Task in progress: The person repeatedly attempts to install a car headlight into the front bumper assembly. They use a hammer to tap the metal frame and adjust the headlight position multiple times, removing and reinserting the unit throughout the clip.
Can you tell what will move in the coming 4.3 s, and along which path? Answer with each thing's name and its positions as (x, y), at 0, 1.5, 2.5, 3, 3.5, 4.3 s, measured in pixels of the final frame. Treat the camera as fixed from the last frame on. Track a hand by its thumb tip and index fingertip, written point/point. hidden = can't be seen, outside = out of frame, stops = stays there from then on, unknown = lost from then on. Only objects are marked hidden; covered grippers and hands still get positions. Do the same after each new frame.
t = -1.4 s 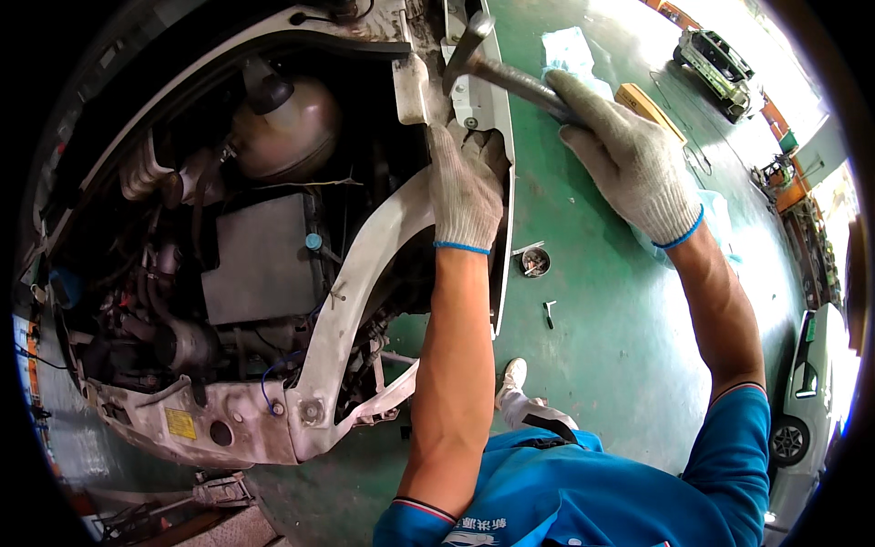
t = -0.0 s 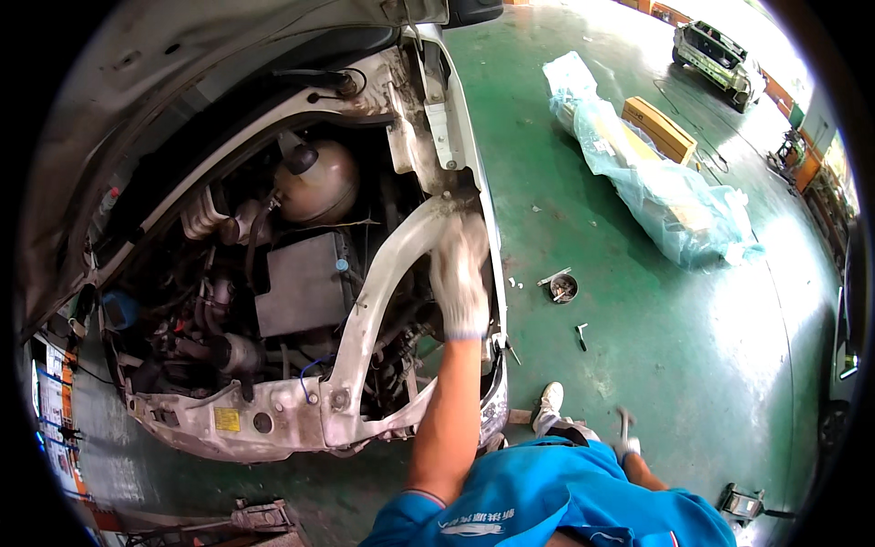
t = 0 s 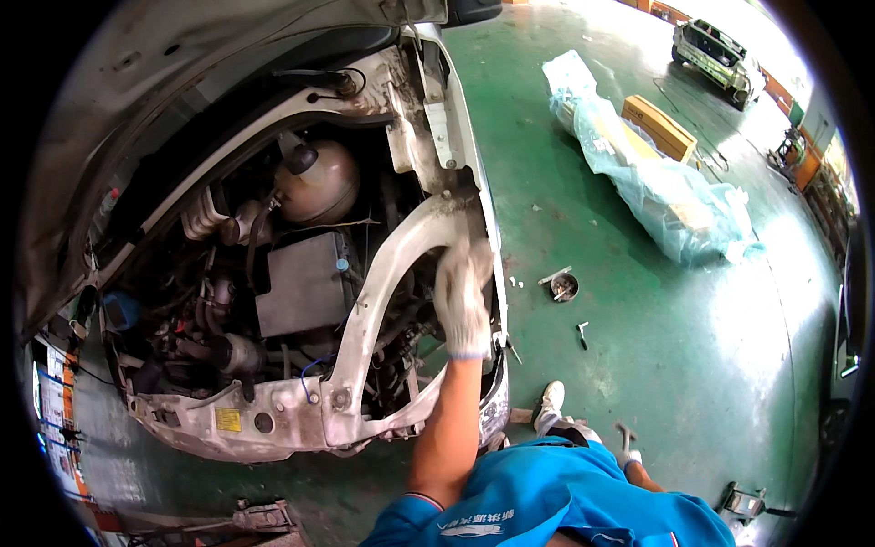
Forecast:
metal-handled body hammer: (626, 442) (582, 401) stops
car headlight unit: hidden (473, 415) (553, 445) (557, 425) (458, 413) (437, 377)
left hand: (459, 261)/(459, 240) (441, 415)/(429, 428) (502, 447)/(488, 449) (459, 477)/(438, 476) (366, 469)/(351, 472) (337, 435)/(320, 438)
right hand: (616, 455)/(615, 459) (551, 430)/(555, 431) (561, 449)/(543, 450) (568, 433)/(543, 439) (517, 400)/(488, 405) (496, 366)/(472, 374)

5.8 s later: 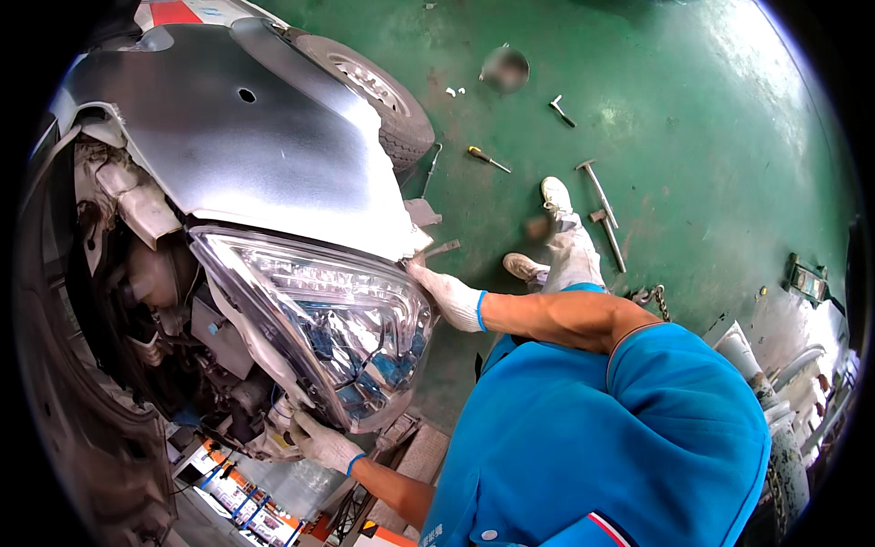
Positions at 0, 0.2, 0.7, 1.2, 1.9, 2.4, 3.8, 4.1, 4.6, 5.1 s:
car headlight unit: (332, 321) (324, 321) (330, 302) (334, 293) (360, 285) (363, 287) (356, 307) (340, 255) (334, 298) (316, 321)
left hand: (292, 411)/(295, 413) (291, 408)/(290, 413) (287, 399)/(278, 403) (261, 238)/(214, 233) (257, 205)/(207, 220) (248, 202)/(195, 218) (250, 280)/(207, 283) (338, 309)/(254, 312) (275, 251)/(200, 243) (224, 282)/(201, 295)
right hand: (411, 263)/(399, 282) (407, 262)/(396, 282) (411, 257)/(396, 267) (420, 252)/(402, 265) (427, 245)/(404, 256) (430, 253)/(409, 259) (434, 246)/(432, 245) (423, 246)/(404, 252) (420, 266)/(412, 275) (406, 281)/(402, 291)

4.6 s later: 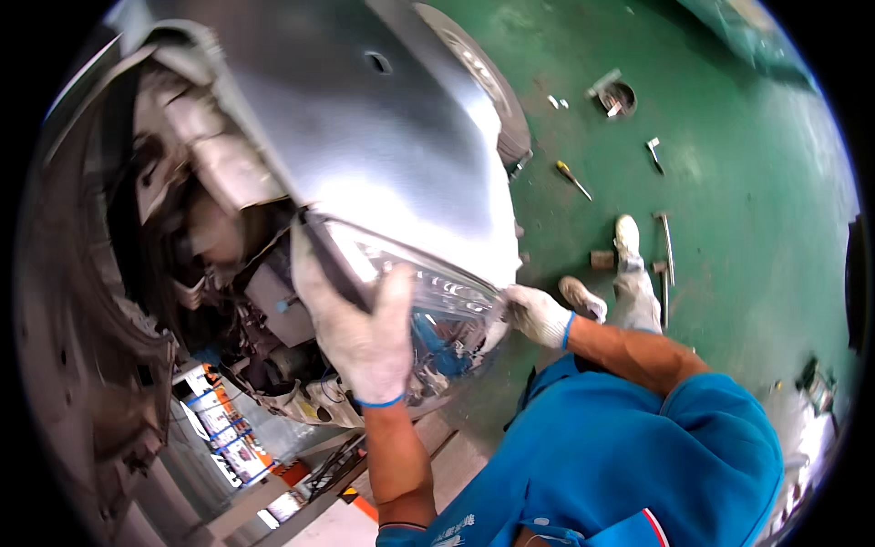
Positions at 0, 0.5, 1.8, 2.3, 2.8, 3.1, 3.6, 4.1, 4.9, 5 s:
car headlight unit: (427, 312) (403, 330) (431, 325) (413, 331) (416, 337) (419, 338) (446, 337) (453, 322) (457, 296) (449, 323)
left hand: (396, 269)/(302, 235) (323, 283)/(283, 282) (351, 257)/(291, 241) (369, 218)/(292, 225) (366, 179)/(367, 172) (360, 127)/(352, 123) (314, 125)/(308, 118) (277, 126)/(272, 116) (346, 138)/(307, 152) (365, 153)/(338, 157)
right hand: (505, 289)/(493, 295) (489, 300)/(479, 307) (508, 302)/(498, 308) (535, 294)/(542, 298) (314, 277)/(290, 267) (326, 369)/(302, 372) (384, 398)/(352, 402) (382, 398)/(351, 400) (456, 134)/(430, 83) (576, 146)/(564, 106)

